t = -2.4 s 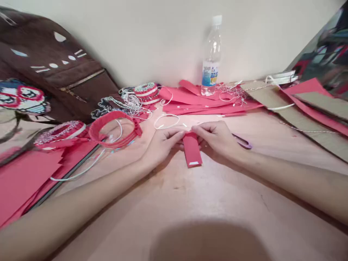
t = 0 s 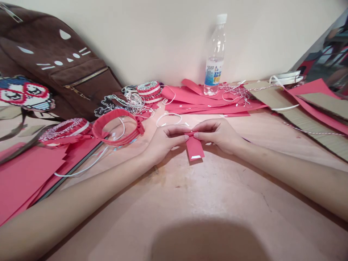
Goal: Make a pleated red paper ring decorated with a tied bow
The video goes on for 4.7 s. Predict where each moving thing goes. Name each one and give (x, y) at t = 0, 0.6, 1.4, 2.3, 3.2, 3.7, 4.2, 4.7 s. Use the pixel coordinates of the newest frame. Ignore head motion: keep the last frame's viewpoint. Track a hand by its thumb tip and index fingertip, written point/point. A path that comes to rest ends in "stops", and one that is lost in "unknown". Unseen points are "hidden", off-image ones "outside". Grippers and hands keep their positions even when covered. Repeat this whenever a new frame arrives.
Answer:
small red paper strip: (195, 147) (193, 147) (194, 143) (194, 143) (192, 143) (192, 142) (192, 142) (194, 138)

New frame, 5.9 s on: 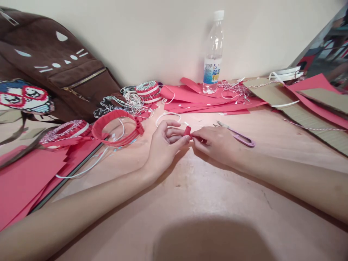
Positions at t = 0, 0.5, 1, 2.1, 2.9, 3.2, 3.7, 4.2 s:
small red paper strip: (188, 133) (187, 132) (189, 133) (189, 135) (190, 134) (191, 135) (190, 137) (190, 140)
left hand: (192, 137)/(180, 127) (191, 137)/(180, 127) (192, 137)/(181, 127) (194, 138)/(183, 129) (193, 137)/(182, 128) (192, 136)/(188, 130) (192, 132)/(193, 128) (190, 132)/(190, 133)
right hand: (195, 138)/(194, 144) (196, 138)/(193, 144) (195, 136)/(192, 137) (194, 139)/(190, 142) (194, 136)/(193, 138) (207, 125)/(202, 120) (192, 135)/(188, 133) (191, 134)/(191, 136)

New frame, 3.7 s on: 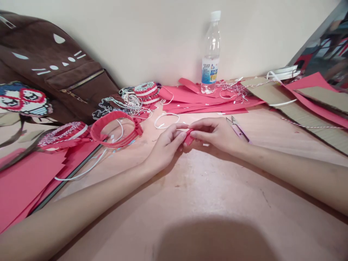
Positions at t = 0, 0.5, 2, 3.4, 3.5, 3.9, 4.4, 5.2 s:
small red paper strip: (189, 137) (189, 141) (189, 141) (189, 136) (189, 134) (187, 133) (183, 141) (183, 143)
left hand: (190, 132)/(192, 128) (189, 132)/(189, 133) (192, 136)/(192, 134) (191, 135)/(188, 133) (191, 136)/(187, 132) (188, 134)/(183, 133) (142, 175)/(145, 163) unknown
right hand: (190, 135)/(186, 133) (190, 135)/(190, 136) (190, 136)/(188, 134) (190, 140)/(188, 137) (189, 140)/(187, 135) (189, 138)/(186, 137) (188, 139)/(186, 142) (185, 143)/(185, 145)

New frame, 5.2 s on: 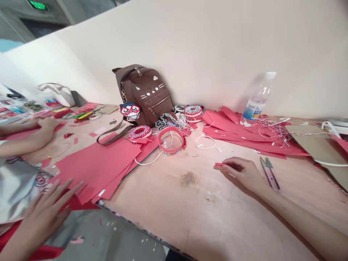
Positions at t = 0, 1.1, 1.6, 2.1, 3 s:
small red paper strip: (220, 165) (220, 169) (222, 166) (228, 169) (256, 181)
stack of red paper sheets: (95, 165) (100, 169) hidden hidden outside
right hand: (222, 166)/(220, 167) (222, 170)/(221, 171) (227, 167)/(222, 168) (198, 187)/(213, 144) outside

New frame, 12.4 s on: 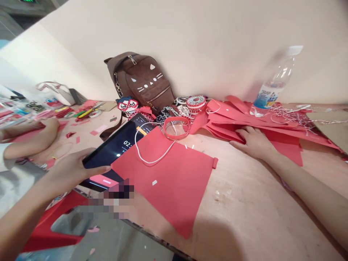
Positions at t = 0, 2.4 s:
black smartphone: (117, 151) (116, 122)
left hand: (114, 165)/(106, 157) (122, 126)/(117, 116)

